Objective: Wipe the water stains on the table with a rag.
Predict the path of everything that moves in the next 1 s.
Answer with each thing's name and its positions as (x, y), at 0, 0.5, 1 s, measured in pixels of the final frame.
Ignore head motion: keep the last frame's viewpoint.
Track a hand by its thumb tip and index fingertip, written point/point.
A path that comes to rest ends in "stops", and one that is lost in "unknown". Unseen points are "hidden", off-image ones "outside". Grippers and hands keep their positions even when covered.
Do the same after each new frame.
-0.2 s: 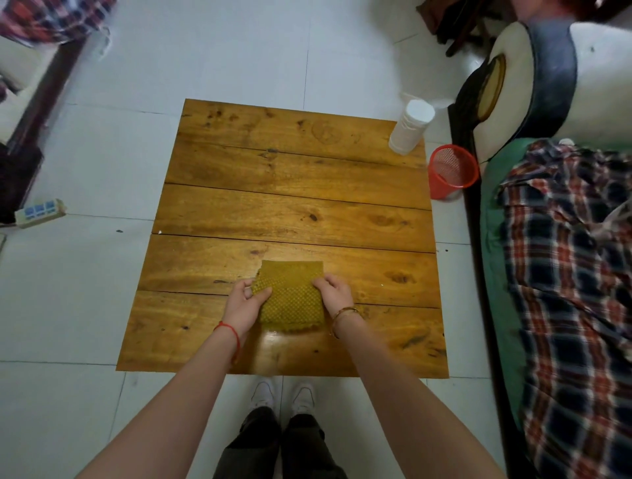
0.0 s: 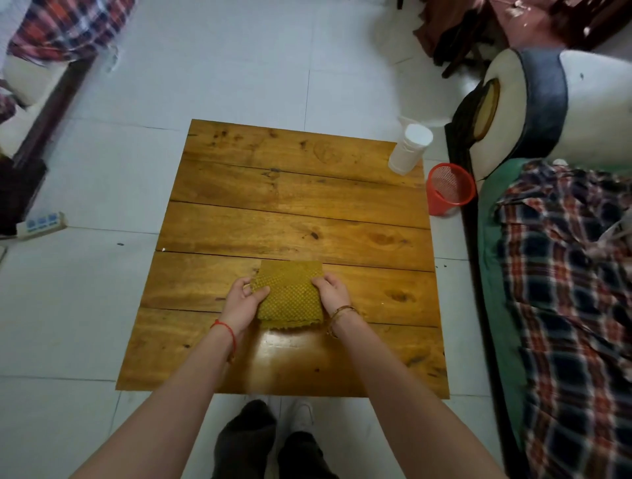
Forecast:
folded yellow-green rag: (289, 293) (241, 210) (214, 141)
left hand: (269, 291)/(258, 280) (222, 212)/(218, 199) (196, 152)/(192, 131)
right hand: (315, 280)/(314, 278) (257, 201)/(268, 201) (230, 139)/(233, 128)

